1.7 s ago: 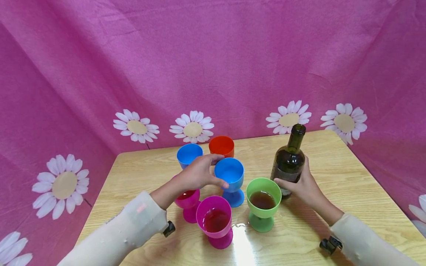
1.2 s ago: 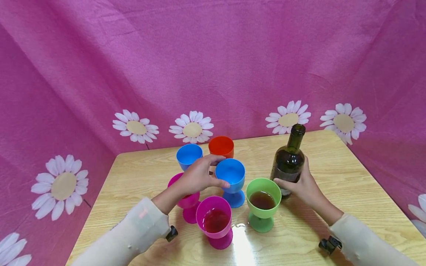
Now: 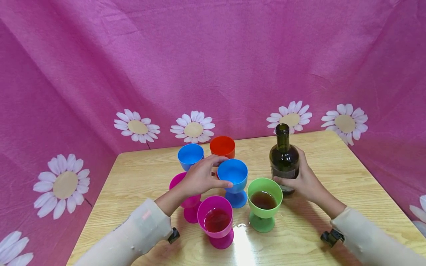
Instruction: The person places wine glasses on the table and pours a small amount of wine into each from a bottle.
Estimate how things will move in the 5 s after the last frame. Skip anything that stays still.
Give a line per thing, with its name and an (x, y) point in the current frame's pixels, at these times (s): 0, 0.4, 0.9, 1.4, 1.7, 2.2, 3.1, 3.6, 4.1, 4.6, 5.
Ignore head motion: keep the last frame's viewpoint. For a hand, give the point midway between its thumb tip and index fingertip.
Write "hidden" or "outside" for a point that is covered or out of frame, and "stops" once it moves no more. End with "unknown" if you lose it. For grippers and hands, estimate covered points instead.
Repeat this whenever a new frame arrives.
dark green wine bottle: (284, 163) (283, 159) (284, 158) (282, 162) (285, 164) (288, 165) (290, 164) (292, 162) (293, 161) stops

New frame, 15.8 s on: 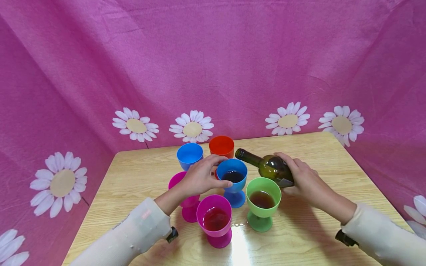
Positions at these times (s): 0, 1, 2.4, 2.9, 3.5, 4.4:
dark green wine bottle: (277, 170) (274, 164) (275, 159) (276, 160) (280, 164) (280, 164)
left hand: (232, 169) (232, 169) (232, 170) (232, 169) (233, 170) (212, 149)
right hand: (278, 170) (272, 166) (273, 157) (273, 159) (277, 162) (277, 162)

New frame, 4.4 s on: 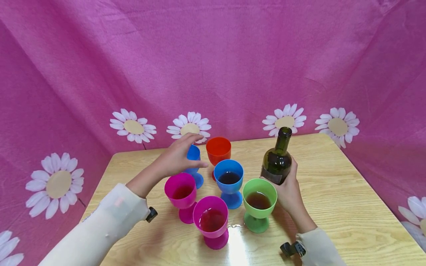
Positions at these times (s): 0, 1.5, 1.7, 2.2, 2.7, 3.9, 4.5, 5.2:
dark green wine bottle: (276, 165) (276, 163) (275, 160) (266, 147) (253, 138) (244, 138) (243, 138) (240, 138)
left hand: (209, 150) (194, 153) (194, 153) unknown
right hand: (273, 163) (274, 162) (273, 160) (265, 148) (255, 141) (241, 139) (240, 141) (237, 140)

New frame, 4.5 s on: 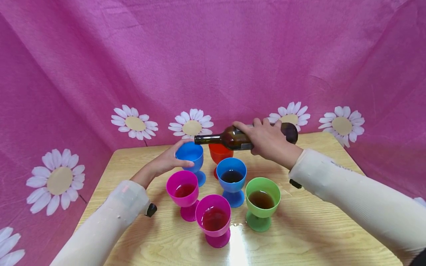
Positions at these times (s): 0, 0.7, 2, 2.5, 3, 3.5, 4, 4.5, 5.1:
dark green wine bottle: (246, 137) (243, 136) (236, 136) stops
right hand: (243, 140) (240, 138) (234, 138) unknown

